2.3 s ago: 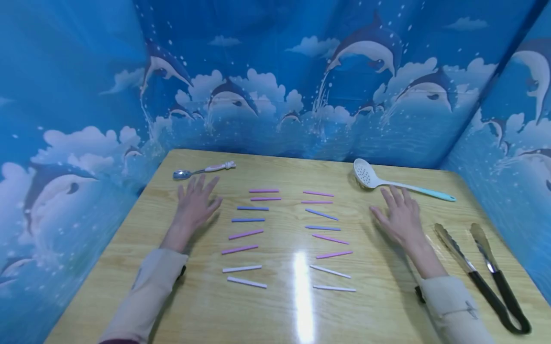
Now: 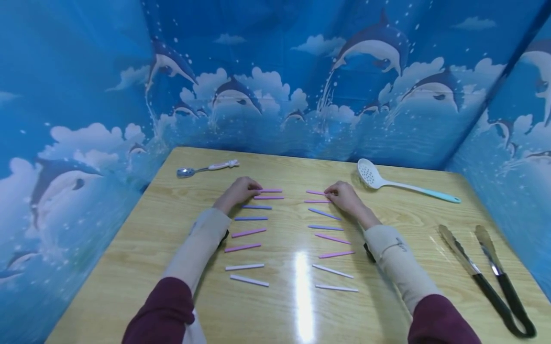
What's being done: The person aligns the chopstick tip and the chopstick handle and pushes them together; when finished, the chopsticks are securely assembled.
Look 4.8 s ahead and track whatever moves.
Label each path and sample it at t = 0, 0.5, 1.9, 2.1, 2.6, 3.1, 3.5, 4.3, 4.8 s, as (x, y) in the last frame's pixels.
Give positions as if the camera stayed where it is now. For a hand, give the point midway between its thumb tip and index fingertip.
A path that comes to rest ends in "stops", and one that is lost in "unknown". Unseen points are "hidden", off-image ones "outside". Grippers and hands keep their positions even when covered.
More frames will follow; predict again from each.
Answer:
pink chopstick handle: (268, 191) (269, 187) (276, 200) (275, 203) (276, 207) (278, 208) (276, 206) (278, 194) (276, 187)
pink chopstick tip: (320, 193) (318, 191) (306, 203) (304, 206) (303, 209) (303, 209) (303, 207) (304, 196) (303, 189)
left hand: (260, 191) (260, 187) (267, 200) (265, 202) (270, 208) (273, 208) (272, 208) (272, 194) (269, 186)
right hand: (324, 195) (324, 192) (316, 206) (315, 208) (310, 211) (310, 212) (308, 211) (310, 197) (310, 191)

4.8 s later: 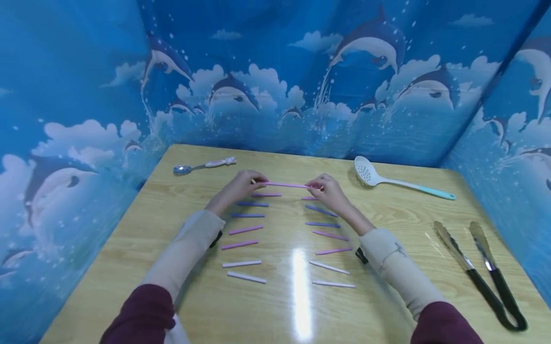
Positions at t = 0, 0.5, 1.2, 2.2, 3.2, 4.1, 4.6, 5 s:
pink chopstick tip: (311, 199) (311, 199) (311, 199) (313, 199) (298, 197) stops
left hand: (267, 184) (270, 187) (269, 189) (262, 196) (268, 195) stops
right hand: (307, 188) (308, 190) (308, 192) (316, 199) (302, 198) (300, 196) stops

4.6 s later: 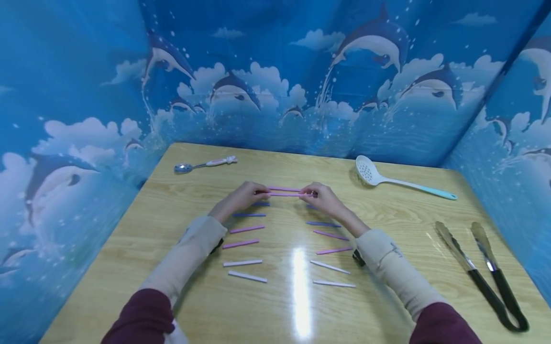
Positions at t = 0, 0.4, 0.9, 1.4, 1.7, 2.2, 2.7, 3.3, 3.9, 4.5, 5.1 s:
pink chopstick tip: (298, 196) (298, 195) (298, 194) (300, 193) (301, 195) (301, 194) (306, 186) (304, 193) stops
right hand: (299, 196) (299, 196) (299, 195) (302, 194) (302, 195) (301, 194) (309, 187) (310, 195) stops

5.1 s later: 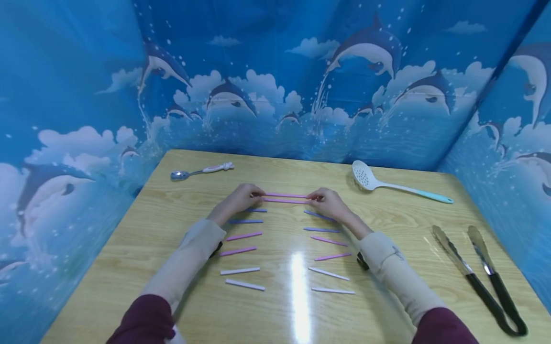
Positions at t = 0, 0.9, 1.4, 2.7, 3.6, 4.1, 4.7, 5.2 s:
blue chopstick handle: (255, 210) (255, 210) (258, 211) (272, 208) stops
blue chopstick tip: (319, 216) (319, 216) (315, 215) (295, 210) (295, 210) (294, 207) stops
left hand: (263, 197) (254, 208) (253, 210) (269, 208) stops
right hand: (307, 201) (317, 216) (317, 216) (297, 211) (297, 211) (296, 208) stops

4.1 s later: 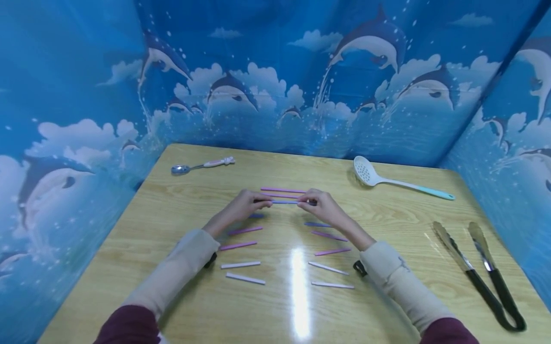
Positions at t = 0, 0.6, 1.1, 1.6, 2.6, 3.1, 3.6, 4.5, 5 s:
left hand: (271, 203) (271, 202) (272, 201) (268, 198) (265, 202) (265, 202) (263, 201) (251, 216) (250, 218)
right hand: (297, 204) (296, 203) (298, 202) (306, 202) (305, 205) (305, 205) (307, 203) (319, 224) (321, 227)

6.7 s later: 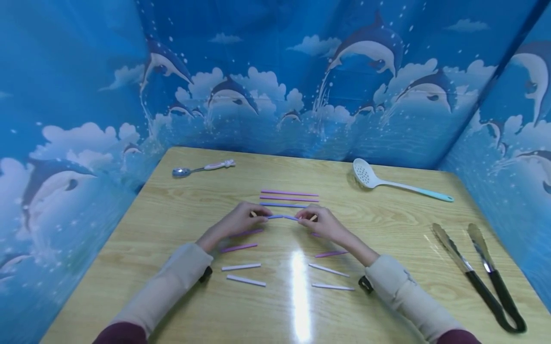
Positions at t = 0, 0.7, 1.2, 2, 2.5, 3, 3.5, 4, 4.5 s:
left hand: (269, 218) (271, 216) (273, 215) (271, 213) (264, 211) (264, 212) (264, 211) (258, 208) (253, 220)
right hand: (297, 221) (296, 217) (297, 218) (302, 216) (304, 214) (304, 214) (304, 214) (310, 211) (320, 222)

